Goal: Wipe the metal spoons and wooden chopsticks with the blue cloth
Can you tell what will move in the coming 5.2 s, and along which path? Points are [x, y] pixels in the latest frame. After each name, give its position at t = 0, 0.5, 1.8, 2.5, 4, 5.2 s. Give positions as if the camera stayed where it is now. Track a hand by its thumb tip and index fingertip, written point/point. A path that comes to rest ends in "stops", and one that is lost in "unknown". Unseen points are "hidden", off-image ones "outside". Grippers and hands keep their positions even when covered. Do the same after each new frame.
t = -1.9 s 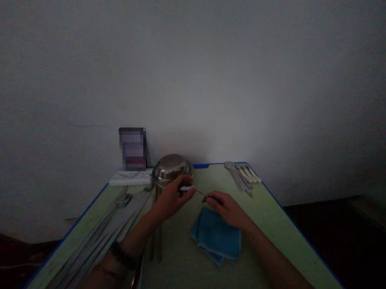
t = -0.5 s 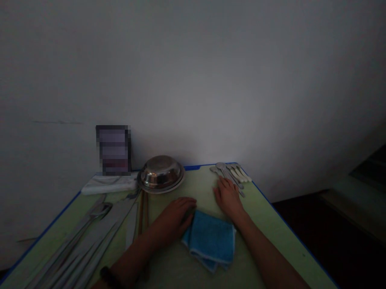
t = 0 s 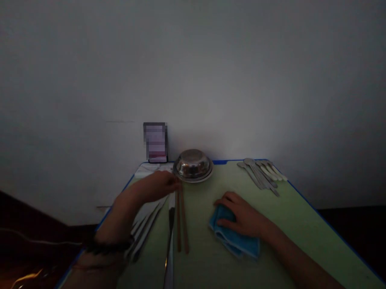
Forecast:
blue cloth: [234, 233] [223, 221] [219, 201] [234, 185] [241, 175] [220, 198]
shiny metal spoon: hidden hidden [144, 188] [194, 208] [209, 184] [224, 193]
left hand: [180, 188]/[174, 196] [171, 220]/[170, 196] [156, 185]/[154, 188] [203, 204]/[197, 208] [208, 188]/[212, 188] [220, 205]/[227, 210]
right hand: [221, 223]/[217, 205] [215, 203]/[215, 199] [220, 204]/[215, 202] [242, 178]/[235, 179] [239, 181]/[242, 173] [231, 185]/[226, 189]

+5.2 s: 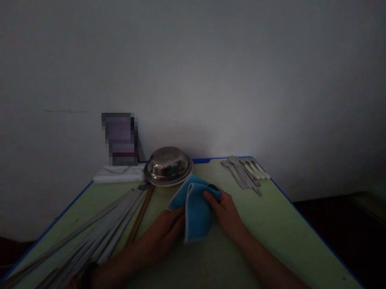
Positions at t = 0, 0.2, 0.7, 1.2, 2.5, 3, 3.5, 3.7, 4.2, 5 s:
blue cloth: [195, 206] [198, 198] [201, 195] [199, 197] [202, 200] [205, 205] [210, 192] [212, 180] [207, 197] [201, 196]
shiny metal spoon: [194, 204] [195, 209] [196, 219] [199, 224] [198, 201] [198, 202] stops
left hand: [190, 220]/[199, 224] [189, 220]/[198, 225] [149, 167]/[143, 159] [134, 167]/[128, 161] [195, 213]/[199, 213] [191, 214]/[197, 214] unknown
right hand: [205, 192]/[201, 196] [211, 187]/[204, 197] [215, 184]/[207, 184] [212, 185]/[206, 189] [209, 187]/[206, 185] [213, 184]/[213, 196] [221, 177]/[215, 177] [230, 172]/[219, 172] [213, 195]/[213, 183] [219, 179]/[220, 182]

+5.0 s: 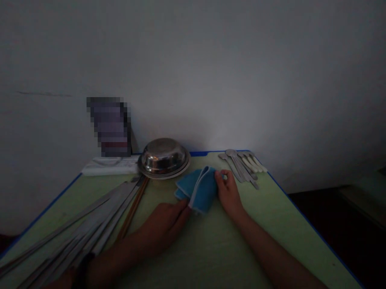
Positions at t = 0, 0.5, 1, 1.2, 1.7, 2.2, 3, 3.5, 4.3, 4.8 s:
blue cloth: [198, 189] [207, 188] [207, 199] [208, 198] [210, 204] [204, 184] [199, 183] [204, 185] [206, 187] [213, 179]
shiny metal spoon: [197, 197] [199, 197] [196, 196] [196, 193] [194, 194] [193, 197] [191, 203] [193, 205] [196, 206] [202, 201]
left hand: [191, 210]/[191, 218] [192, 209]/[188, 222] [188, 207]/[191, 218] [187, 205]/[190, 215] [186, 203]/[185, 218] [191, 211]/[190, 221] [189, 211]/[190, 217] [191, 212]/[192, 218] [192, 215]/[191, 222] [190, 219]/[190, 225]
right hand: [218, 172]/[218, 175] [219, 180]/[223, 163] [219, 184]/[216, 175] [219, 193]/[213, 180] [220, 193]/[211, 186] [215, 182]/[215, 175] [211, 178]/[206, 177] [210, 180]/[208, 176] [208, 181]/[205, 180] [219, 175]/[215, 173]

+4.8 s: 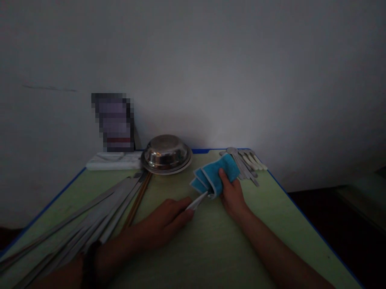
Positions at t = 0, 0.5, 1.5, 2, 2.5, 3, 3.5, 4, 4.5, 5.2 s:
blue cloth: [215, 175] [203, 184] [209, 180] [214, 176] [220, 172] [217, 173] [216, 173] [216, 173] [215, 175] [211, 176]
shiny metal spoon: [204, 195] [204, 193] [199, 201] [202, 195] [208, 195] [207, 193] [207, 194] [207, 196] [206, 196] [201, 201]
left hand: [193, 211]/[193, 218] [200, 213]/[194, 225] [198, 212]/[193, 222] [194, 212]/[184, 227] [199, 219]/[191, 223] [197, 215]/[189, 216] [198, 216]/[190, 217] [200, 221]/[196, 206] [199, 219]/[208, 210] [197, 213]/[207, 196]
right hand: [221, 171]/[217, 169] [210, 178]/[205, 185] [216, 175]/[210, 177] [217, 172]/[215, 168] [224, 170]/[223, 164] [220, 170]/[220, 165] [219, 171]/[219, 166] [218, 171]/[217, 167] [216, 172]/[216, 168] [212, 174]/[211, 173]

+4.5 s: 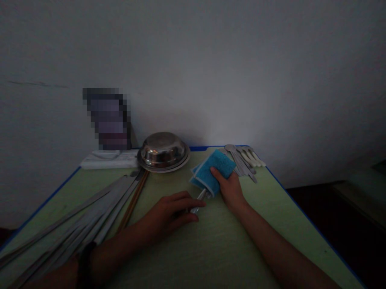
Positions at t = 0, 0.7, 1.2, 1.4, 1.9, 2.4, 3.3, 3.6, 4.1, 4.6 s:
blue cloth: [212, 172] [209, 173] [214, 170] [213, 170] [212, 172] [214, 172] [215, 171] [215, 173] [202, 185] [216, 171]
shiny metal spoon: [203, 193] [198, 198] [203, 192] [205, 194] [201, 196] [203, 192] [203, 190] [201, 192] [200, 184] [197, 188]
left hand: [196, 217]/[205, 207] [194, 210]/[204, 194] [193, 211]/[200, 205] [193, 218]/[205, 204] [191, 216]/[204, 194] [190, 215]/[200, 209] [192, 210]/[196, 204] [192, 208]/[188, 219] [194, 209]/[188, 227] [185, 200]/[177, 221]
right hand: [213, 169]/[213, 165] [209, 171]/[208, 170] [221, 165]/[217, 161] [218, 166]/[214, 164] [216, 167]/[212, 164] [217, 169]/[216, 166] [216, 168]/[215, 164] [217, 168]/[214, 169] [204, 179]/[200, 183] [215, 170]/[216, 162]

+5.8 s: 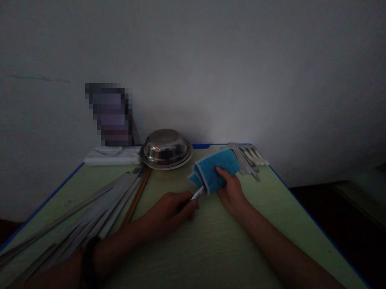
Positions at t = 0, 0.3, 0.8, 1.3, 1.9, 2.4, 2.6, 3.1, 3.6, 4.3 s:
blue cloth: [214, 169] [213, 168] [212, 168] [210, 176] [211, 177] [235, 163] [226, 169] [217, 185] [200, 202] [222, 192]
shiny metal spoon: [200, 191] [200, 189] [198, 189] [207, 181] [197, 193] [203, 190] [202, 191] [196, 190] [196, 190] hidden
left hand: [197, 204]/[192, 218] [197, 202]/[191, 217] [196, 199]/[192, 216] [197, 201]/[191, 217] [196, 199]/[188, 215] [190, 198]/[187, 208] [191, 201]/[188, 203] [188, 198]/[193, 192] [190, 196]/[191, 200] [187, 189]/[187, 181]
right hand: [217, 168]/[217, 163] [212, 171]/[214, 165] [216, 167]/[216, 161] [218, 163]/[215, 164] [225, 161]/[218, 162] [255, 152]/[244, 149] [243, 155]/[233, 154] [225, 173]/[225, 159] [213, 185]/[205, 173] unknown

